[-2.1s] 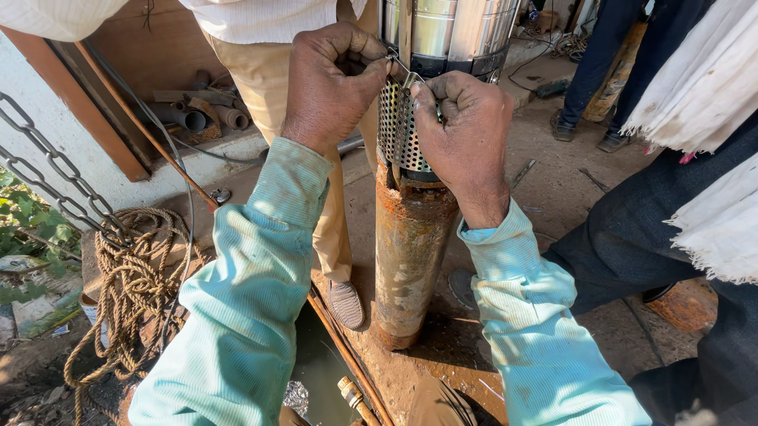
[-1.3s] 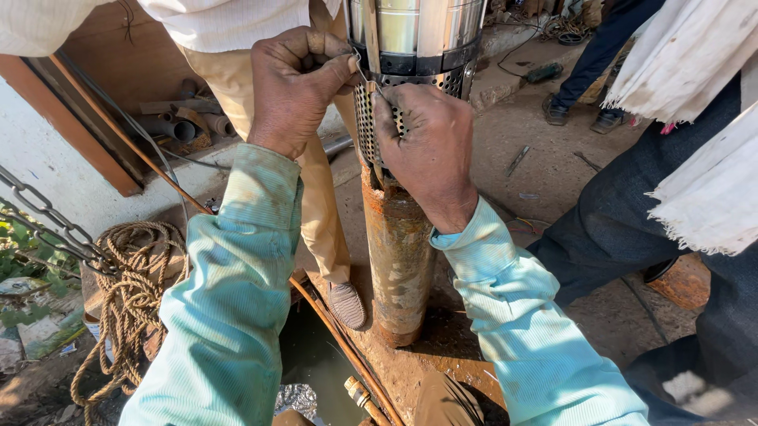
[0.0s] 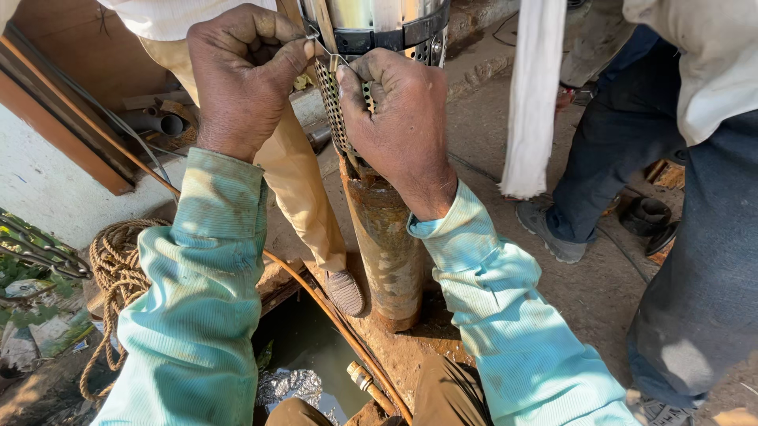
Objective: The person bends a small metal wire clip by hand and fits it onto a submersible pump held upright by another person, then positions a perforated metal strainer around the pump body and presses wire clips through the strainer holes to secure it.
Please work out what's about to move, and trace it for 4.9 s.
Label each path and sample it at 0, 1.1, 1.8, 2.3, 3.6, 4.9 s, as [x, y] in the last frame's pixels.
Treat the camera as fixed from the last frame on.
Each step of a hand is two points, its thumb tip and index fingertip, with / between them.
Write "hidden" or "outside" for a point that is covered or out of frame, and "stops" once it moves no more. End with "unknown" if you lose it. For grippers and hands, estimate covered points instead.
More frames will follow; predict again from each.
thin metal wire clip: [328, 53] [334, 51] [336, 50] [342, 54] [337, 58] [344, 68]
left hand: [310, 39]/[302, 40] [312, 34]/[314, 34] [316, 34]/[320, 35] [325, 39]/[326, 21] [327, 40]/[330, 19] [319, 38]/[315, 50]
right hand: [341, 69]/[353, 80] [347, 68]/[358, 77] [347, 66]/[356, 68] [350, 71]/[355, 59] [354, 80]/[359, 74] [351, 84]/[361, 86]

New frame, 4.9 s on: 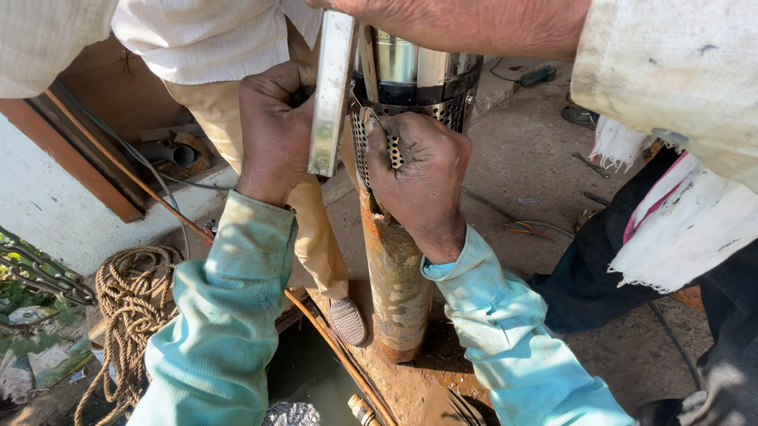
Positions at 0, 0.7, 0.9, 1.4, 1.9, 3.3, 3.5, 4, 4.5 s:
thin metal wire clip: [366, 110] [372, 114] [374, 115] [383, 110] stops
left hand: [343, 84]/[338, 93] [340, 94]/[342, 93] [338, 92]/[340, 90] [349, 103]/[348, 87] [352, 96]/[353, 86] [353, 95]/[357, 82] [350, 99]/[352, 82] [358, 97]/[354, 85] [354, 91]/[353, 93]
right hand: [373, 125]/[382, 127] [361, 143]/[379, 135] [374, 126]/[385, 131] [385, 119]/[390, 123] [392, 122]/[396, 126] [395, 118]/[400, 128] [394, 120]/[404, 137] [393, 121]/[398, 128] [392, 120]/[398, 124]

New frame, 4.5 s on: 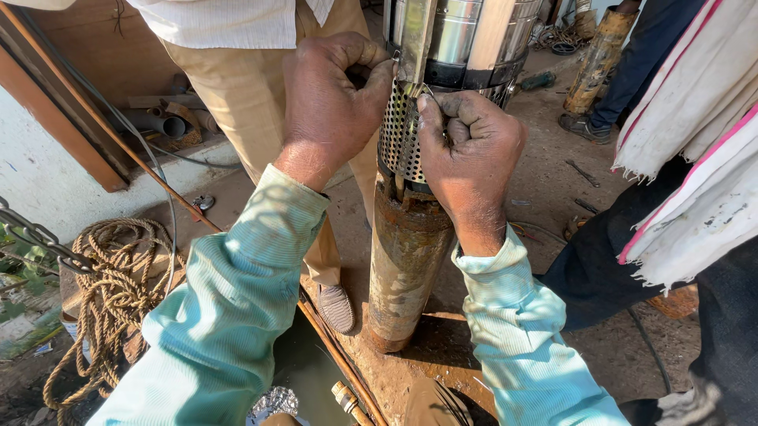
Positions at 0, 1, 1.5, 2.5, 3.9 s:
thin metal wire clip: [422, 86] [420, 85] [421, 85] [421, 85] [391, 90]
left hand: [387, 65]/[385, 67] [396, 63]/[396, 54] [391, 62]/[394, 56] [388, 76]/[387, 68] [394, 106]/[382, 70]
right hand: [426, 99]/[431, 105] [429, 95]/[434, 100] [428, 96]/[434, 102] [429, 99]/[435, 106] [381, 115]/[392, 119]

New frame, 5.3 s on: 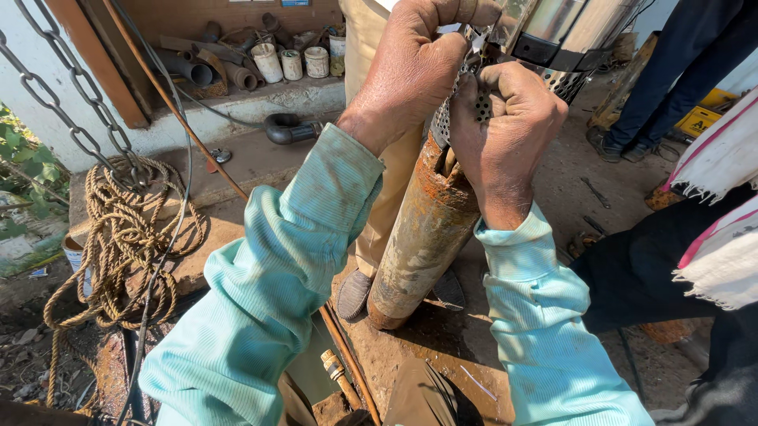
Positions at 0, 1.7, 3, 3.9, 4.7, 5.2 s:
thin metal wire clip: [476, 52] hidden [554, 50] [561, 50] hidden hidden
perforated metal strainer: [476, 109] [495, 111] [502, 113] [501, 113] [499, 126] [498, 134]
left hand: [461, 40]/[494, 17] outside [516, 48]/outside [523, 31]/outside [461, 185]/[497, 183] [406, 298]/[422, 296]
right hand: [461, 75]/[480, 89] [523, 56]/[534, 44] [612, 45]/[624, 50] [542, 54]/[640, 6] unknown

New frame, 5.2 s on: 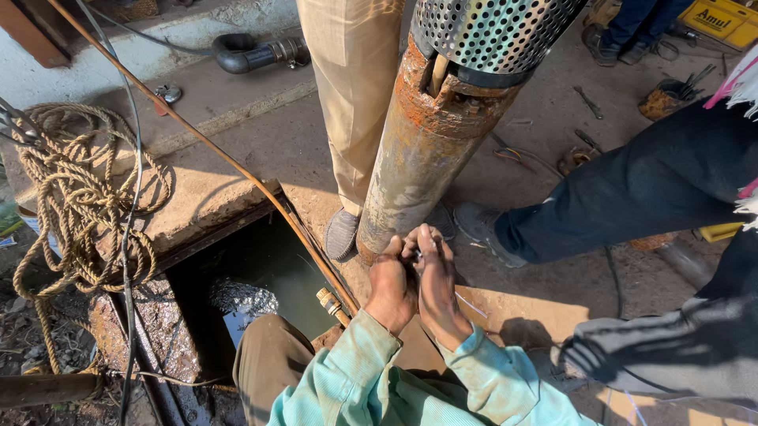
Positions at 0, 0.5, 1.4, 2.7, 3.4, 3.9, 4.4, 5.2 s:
perforated metal strainer: [488, 33] [488, 33] [488, 33] outside outside [488, 1] outside outside
left hand: [393, 235]/[410, 231] [381, 308]/[390, 300] [390, 285]/[406, 274] outside outside outside outside outside
right hand: [423, 227]/[407, 243] [392, 301]/[390, 288] [401, 296]/[399, 279] outside outside outside outside outside

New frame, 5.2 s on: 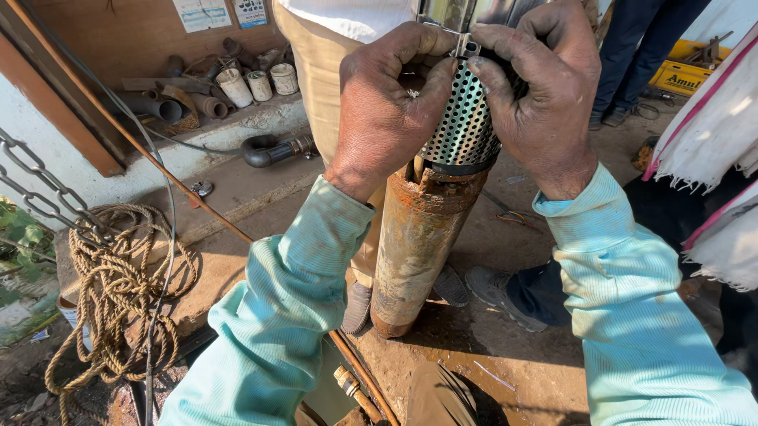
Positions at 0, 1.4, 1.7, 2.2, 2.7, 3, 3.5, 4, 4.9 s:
left hand: [452, 63]/[456, 46] [458, 63]/[464, 43] [461, 58]/[462, 40] [461, 62]/[462, 50] [455, 64]/[462, 50] [458, 65]/[458, 54] [451, 78]/[459, 50] [453, 69]/[456, 49] [459, 63]/[469, 43]
right hand: [473, 62]/[485, 35] [478, 66]/[484, 43] [476, 68]/[481, 40] [477, 71]/[483, 48] [476, 68]/[481, 45] [475, 68]/[478, 44] [472, 71]/[482, 50] [477, 71]/[484, 43] [477, 71]/[483, 39]

